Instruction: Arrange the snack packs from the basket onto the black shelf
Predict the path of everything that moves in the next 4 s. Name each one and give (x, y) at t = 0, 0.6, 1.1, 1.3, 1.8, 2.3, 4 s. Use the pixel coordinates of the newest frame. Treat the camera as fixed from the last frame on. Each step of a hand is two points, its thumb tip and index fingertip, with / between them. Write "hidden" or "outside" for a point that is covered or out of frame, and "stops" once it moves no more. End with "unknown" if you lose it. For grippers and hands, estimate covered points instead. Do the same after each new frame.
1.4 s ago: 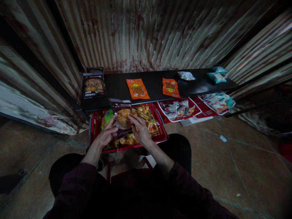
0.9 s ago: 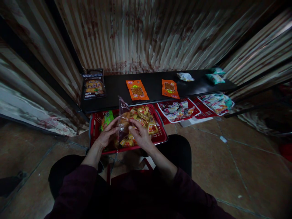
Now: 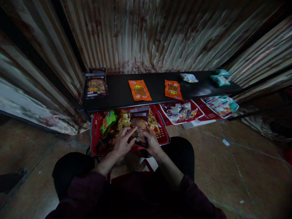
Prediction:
dark brown potato slice snack pack: (139, 127) (138, 124) (130, 115) (122, 106) (108, 94) (99, 91) (97, 91)
left hand: (134, 138)/(137, 127) (131, 132)/(128, 127) (122, 123)/(120, 120) (115, 116)/(113, 113) (101, 104)/(94, 98) unknown
right hand: (140, 131)/(143, 124) (142, 128)/(141, 123) (134, 120)/(134, 115) (128, 113)/(128, 109) (115, 100)/(116, 98) (108, 95)/(107, 92) (105, 88)/(105, 85)

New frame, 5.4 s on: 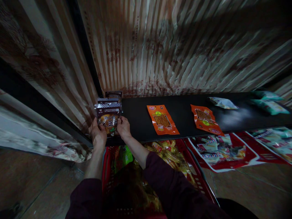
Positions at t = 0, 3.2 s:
dark brown potato slice snack pack: (109, 120) (114, 127)
left hand: (102, 125)/(98, 117) (106, 94)/(103, 95)
right hand: (119, 119)/(117, 118) (120, 97)/(121, 96)

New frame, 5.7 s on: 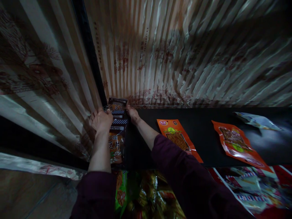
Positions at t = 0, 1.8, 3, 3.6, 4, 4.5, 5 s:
dark brown potato slice snack pack: (117, 145) (115, 145) (109, 143) stops
orange snack pack: (178, 140) (178, 140) (176, 140) (178, 142) (182, 148) (174, 155) (176, 162)
left hand: (107, 111)/(102, 109) (106, 122)/(103, 122) (167, 161)/(166, 154) (177, 166)/(177, 158) (183, 177)/(183, 170) (175, 190)/(172, 180) (178, 200)/(173, 190)
right hand: (127, 105)/(125, 106) (122, 124)/(123, 120) (195, 153)/(193, 145) (188, 156)/(188, 146) (192, 159)/(188, 150) (187, 165)/(179, 157) (189, 178)/(187, 158)

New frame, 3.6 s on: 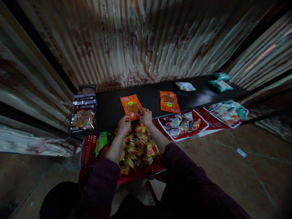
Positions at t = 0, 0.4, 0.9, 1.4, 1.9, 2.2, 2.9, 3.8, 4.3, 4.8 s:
orange snack pack: (132, 107) (133, 110) (127, 114) (128, 118) (125, 124) (124, 126) (120, 129) (116, 136) (115, 136) (115, 133)
left hand: (130, 121)/(130, 117) (130, 124)/(131, 121) (122, 130)/(122, 126) (123, 133)/(122, 131) (119, 136)/(117, 131) (118, 137)/(117, 133) (113, 133)/(113, 133) (105, 131)/(106, 133) (104, 132)/(104, 133) (106, 134)/(105, 133)
right hand: (139, 114)/(140, 109) (141, 115)/(140, 111) (137, 119)/(133, 116) (136, 125)/(137, 115) (134, 132)/(134, 124) (134, 135)/(133, 126) (131, 138)/(130, 129) (128, 148)/(128, 142) (127, 151)/(128, 143) (127, 151)/(128, 140)

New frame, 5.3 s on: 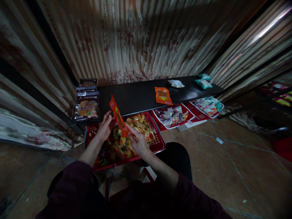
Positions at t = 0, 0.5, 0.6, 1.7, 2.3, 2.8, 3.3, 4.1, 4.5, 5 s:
orange snack pack: (119, 117) (116, 121) (115, 121) (118, 126) (121, 125) (123, 122) (123, 120) (121, 120) (122, 119) (129, 119)
left hand: (111, 115)/(110, 112) (104, 114)/(114, 112) (104, 114)/(114, 112) (107, 115)/(115, 115) (110, 117)/(118, 117) (116, 128)/(118, 116) (117, 128)/(117, 114) (117, 127)/(117, 113) (116, 125)/(120, 117) (119, 127)/(124, 119)
right hand: (128, 134)/(124, 124) (120, 145)/(114, 135) (120, 145)/(115, 135) (131, 128)/(130, 126) (130, 129)/(130, 128) (132, 127)/(132, 125) (132, 128)/(132, 123) (129, 131)/(126, 119) (127, 128)/(125, 119) (129, 127)/(128, 122)

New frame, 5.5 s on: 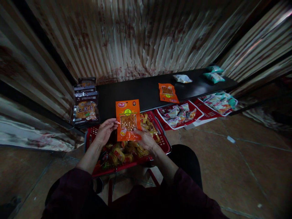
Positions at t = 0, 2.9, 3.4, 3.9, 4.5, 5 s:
orange snack pack: (128, 120) (107, 84) stops
left hand: (114, 124)/(115, 120) (107, 91)/(105, 91) (108, 91)/(105, 91) (107, 90)/(105, 89) (110, 91)/(107, 89) (109, 90)/(107, 89)
right hand: (134, 130)/(134, 126) (114, 90)/(113, 90) (115, 90)/(114, 89) (115, 89)/(114, 86) (115, 90)/(113, 88) (115, 90)/(113, 88)

